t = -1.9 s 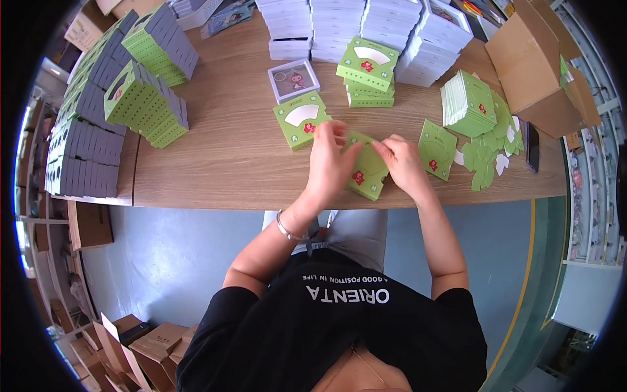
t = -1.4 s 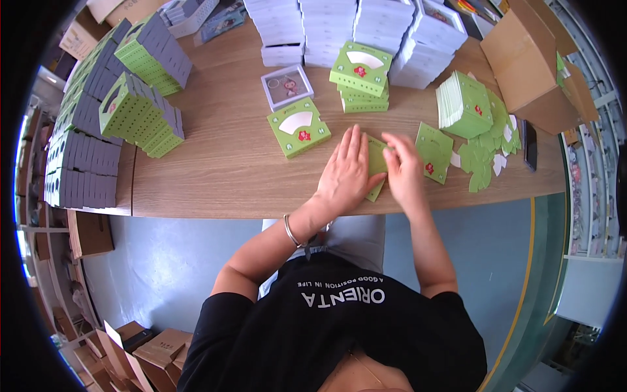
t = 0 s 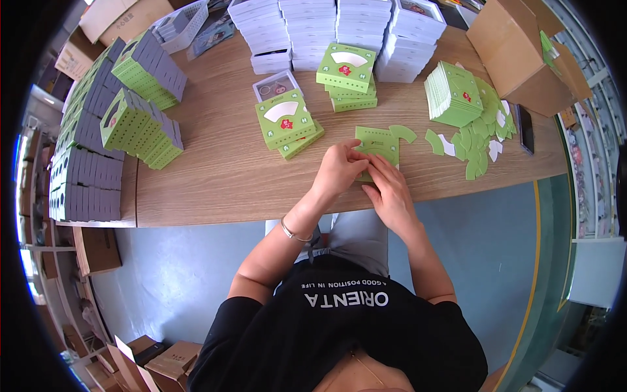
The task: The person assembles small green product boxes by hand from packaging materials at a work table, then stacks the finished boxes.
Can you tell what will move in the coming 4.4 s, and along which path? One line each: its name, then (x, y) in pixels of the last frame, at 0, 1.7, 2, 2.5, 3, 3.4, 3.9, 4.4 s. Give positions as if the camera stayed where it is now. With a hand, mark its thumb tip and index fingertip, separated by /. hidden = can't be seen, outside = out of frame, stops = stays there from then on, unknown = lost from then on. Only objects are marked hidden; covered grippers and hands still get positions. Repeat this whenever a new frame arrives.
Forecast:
green window box sleeve: (377, 150) (350, 134) (287, 108) stops
green window box sleeve: hidden (463, 91) (461, 90) (465, 87) (383, 153) (355, 164) (360, 170) (377, 173)
left hand: (363, 159)/(356, 140) (342, 155)/(340, 145) (281, 121)/(268, 106) (299, 117)/(284, 88) (367, 158)/(369, 141) (349, 172)/(354, 164) (355, 165)/(360, 161) (376, 175)/(369, 138)
right hand: (364, 188)/(368, 163) (420, 136)/(423, 133) (459, 109)/(469, 70) (467, 117)/(461, 62) (378, 189)/(386, 123) (355, 195)/(360, 134) (362, 166)/(370, 138) (372, 145)/(376, 142)

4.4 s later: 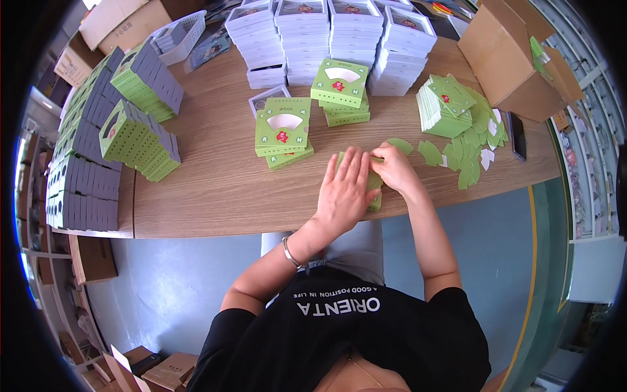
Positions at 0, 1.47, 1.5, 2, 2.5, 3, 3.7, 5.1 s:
green window box sleeve: (370, 184) (338, 71) stops
green window box sleeve: (452, 96) (451, 93) (451, 94) (372, 157) (356, 180) (355, 181) (437, 117) (369, 197)
left hand: (370, 186)/(362, 151) (322, 74)/(313, 55) (321, 72)/(312, 52) (356, 145)/(359, 132) (344, 181)/(350, 171) (352, 175)/(356, 171) (423, 132)/(434, 120) (378, 194)/(371, 155)
right hand: (365, 157)/(369, 154) (450, 107)/(471, 73) (447, 113)/(461, 75) (379, 199)/(387, 131) (368, 212)/(362, 156) (357, 183)/(364, 149) (423, 161)/(434, 150) (372, 161)/(365, 156)

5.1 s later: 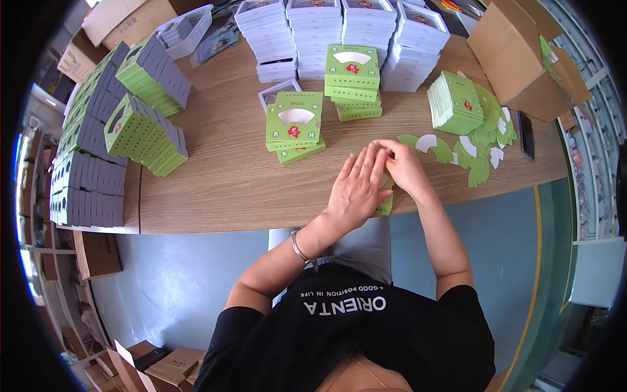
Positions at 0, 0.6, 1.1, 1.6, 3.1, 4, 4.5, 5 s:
green window box sleeve: (295, 119) (295, 119) (295, 119) (306, 142) (381, 187) (362, 183) (349, 180) (349, 180)
green window box sleeve: (382, 194) (384, 185) (362, 61) stops
left hand: (390, 192)/(384, 152) (374, 207)/(405, 156) (299, 94)/(276, 75) (306, 125)/(294, 102) (379, 177)/(383, 176) (398, 170)/(397, 143) (137, 163)/(132, 158) (144, 151)/(157, 139)
right hand: (384, 157)/(377, 153) (461, 150)/(459, 143) (412, 146)/(412, 138) (310, 167)/(306, 102) (383, 182)/(390, 161) (394, 163)/(402, 142) (246, 138)/(239, 121) (192, 152)/(201, 131)

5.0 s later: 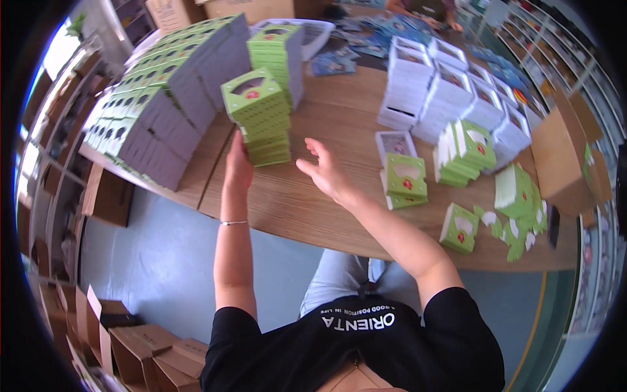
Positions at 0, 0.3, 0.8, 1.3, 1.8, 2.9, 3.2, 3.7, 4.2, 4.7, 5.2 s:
green window box sleeve: (405, 176) (401, 176) (424, 211) (418, 175) (385, 192) (260, 84) (256, 85) (250, 86) (252, 89) (246, 88) (248, 85)
white framed display case: (396, 146) (396, 146) (394, 148) (369, 156) (354, 187) hidden hidden hidden hidden hidden hidden
left hand: (236, 132)/(252, 127) (230, 139)/(236, 134) (387, 158)/(385, 125) (360, 183)/(361, 126) (360, 218)/(353, 141) (239, 111)/(260, 114) (250, 107)/(269, 114) (230, 129)/(246, 125) (232, 141)/(244, 132) (222, 133)/(241, 122) (208, 114)/(221, 102)
right hand: (301, 158)/(311, 141) (398, 201)/(400, 145) (429, 239)/(431, 189) (416, 208)/(426, 154) (387, 218)/(385, 156) (283, 95)/(264, 110) (287, 100)/(259, 117) (303, 96)/(281, 107) (291, 92)/(269, 110) (278, 94)/(261, 106) (289, 62)/(265, 76)

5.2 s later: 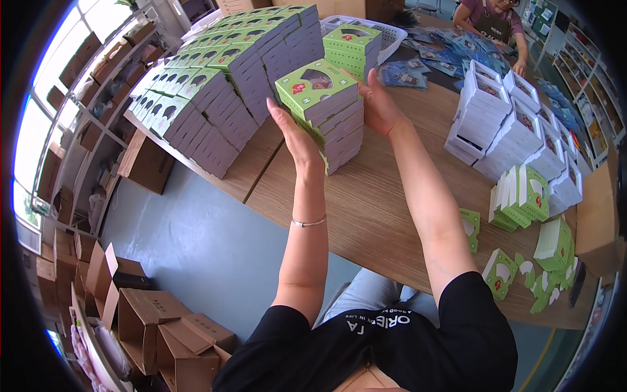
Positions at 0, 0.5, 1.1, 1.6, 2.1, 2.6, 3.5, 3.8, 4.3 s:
green window box sleeve: (316, 85) (321, 82) (313, 75) (320, 67) (324, 63) (324, 64) (324, 71) (341, 69) (380, 55)
stack of green boxes: (322, 116) (325, 113) (318, 104) (323, 95) (328, 91) (326, 94) (325, 99) (343, 98) (379, 83)
stack of green boxes: (353, 56) (353, 56) (353, 56) (353, 56) (353, 56) (353, 56) (351, 61) (342, 48) (341, 57)
left hand: (270, 111)/(284, 98) (272, 107)/(273, 101) (290, 125)/(302, 118) (294, 113)/(307, 105) (299, 107)/(306, 103) (275, 58)/(306, 53) (320, 90)/(332, 93) (329, 95)/(339, 98) (342, 91)/(328, 93)
right hand: (365, 69)/(335, 78) (366, 81)/(347, 86) (349, 129)/(341, 133) (351, 117)/(342, 121) (353, 115)/(345, 118) (364, 76)/(342, 85) (370, 97)/(355, 99) (369, 87)/(349, 90) (378, 70)/(365, 74)

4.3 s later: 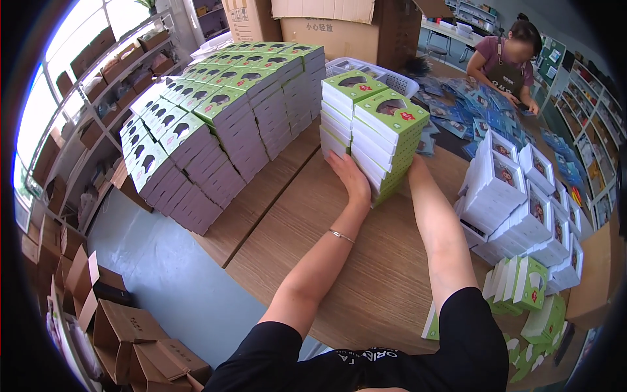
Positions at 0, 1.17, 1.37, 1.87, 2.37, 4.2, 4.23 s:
green window box sleeve: (391, 113) (414, 96) (414, 95) (415, 95) (415, 95) (405, 92) (405, 91)
stack of green boxes: (386, 145) (407, 125) (406, 124) (408, 124) (408, 124) (396, 120) (397, 119)
stack of green boxes: (348, 112) (362, 107) (362, 107) (362, 108) (362, 108) (354, 107) (354, 106)
right hand: (387, 129)/(371, 132) (400, 120)/(387, 123) (400, 120)/(388, 123) (399, 120)/(387, 123) (398, 120)/(387, 122) (422, 132)/(404, 131) (423, 131)/(404, 129)

